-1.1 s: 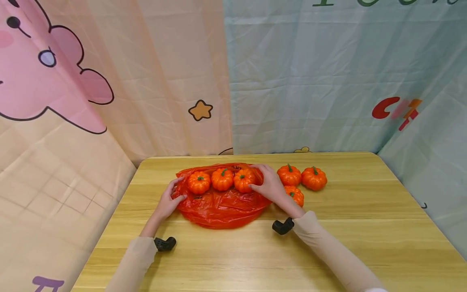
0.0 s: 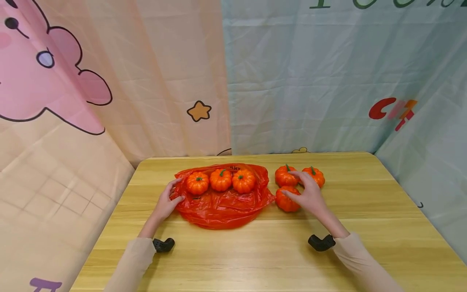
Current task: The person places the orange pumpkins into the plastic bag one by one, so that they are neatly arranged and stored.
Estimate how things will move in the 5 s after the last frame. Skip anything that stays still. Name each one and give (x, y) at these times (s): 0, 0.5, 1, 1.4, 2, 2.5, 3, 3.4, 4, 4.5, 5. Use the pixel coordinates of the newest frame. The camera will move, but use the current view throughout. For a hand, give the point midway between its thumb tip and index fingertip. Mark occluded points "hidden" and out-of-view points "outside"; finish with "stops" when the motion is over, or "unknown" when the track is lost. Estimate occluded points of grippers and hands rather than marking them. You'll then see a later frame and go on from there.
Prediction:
small orange pumpkin: (287, 200) (287, 200) (288, 198) (289, 198) (289, 198) (292, 194) (294, 188) (287, 183) (266, 184) (244, 186) (225, 187)
right hand: (285, 183) (293, 192) (291, 197) (290, 198) (290, 198) (295, 194) (296, 188) (290, 183) (266, 184) (245, 187) (226, 188)

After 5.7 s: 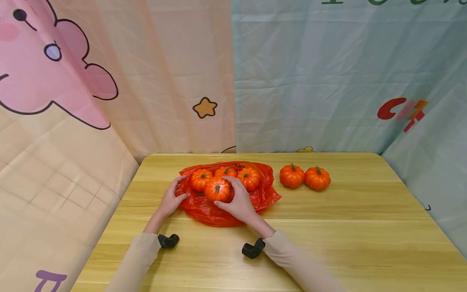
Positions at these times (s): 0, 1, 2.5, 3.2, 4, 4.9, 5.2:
small orange pumpkin: (217, 190) (209, 198) stops
right hand: (216, 191) (207, 199) (217, 194) (250, 183) (294, 179) (320, 176) (320, 176)

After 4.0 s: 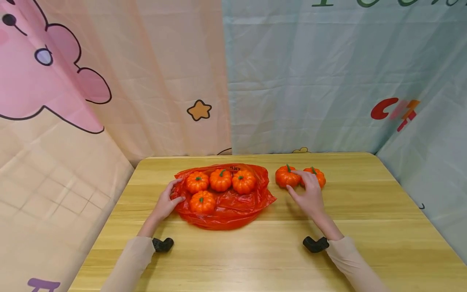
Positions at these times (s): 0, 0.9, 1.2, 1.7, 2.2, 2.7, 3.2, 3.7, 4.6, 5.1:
small orange pumpkin: (315, 178) (315, 178) (313, 179) (313, 179) (313, 180) (315, 181) (313, 182) (305, 182) (276, 186) (254, 189)
right hand: (289, 180) (315, 177) (315, 177) (314, 177) (314, 178) (315, 180) (313, 181) (306, 181) (276, 185) (255, 189)

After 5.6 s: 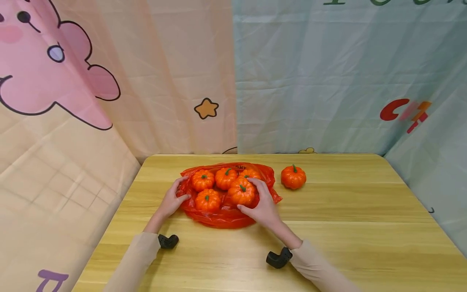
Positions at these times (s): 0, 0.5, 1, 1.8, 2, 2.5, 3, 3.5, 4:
small orange pumpkin: (242, 192) (234, 195) (233, 198) stops
right hand: (241, 193) (232, 196) (231, 198) (231, 199) (231, 199) (230, 199) (230, 200) (233, 198) (249, 193)

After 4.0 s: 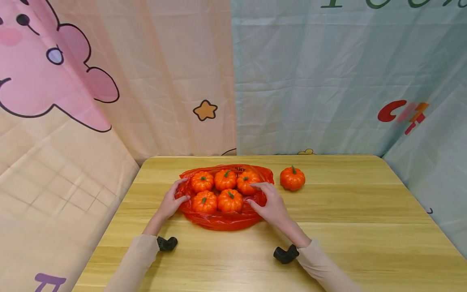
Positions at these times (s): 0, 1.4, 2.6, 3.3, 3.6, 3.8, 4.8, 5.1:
right hand: (248, 194) (296, 182) (292, 178) stops

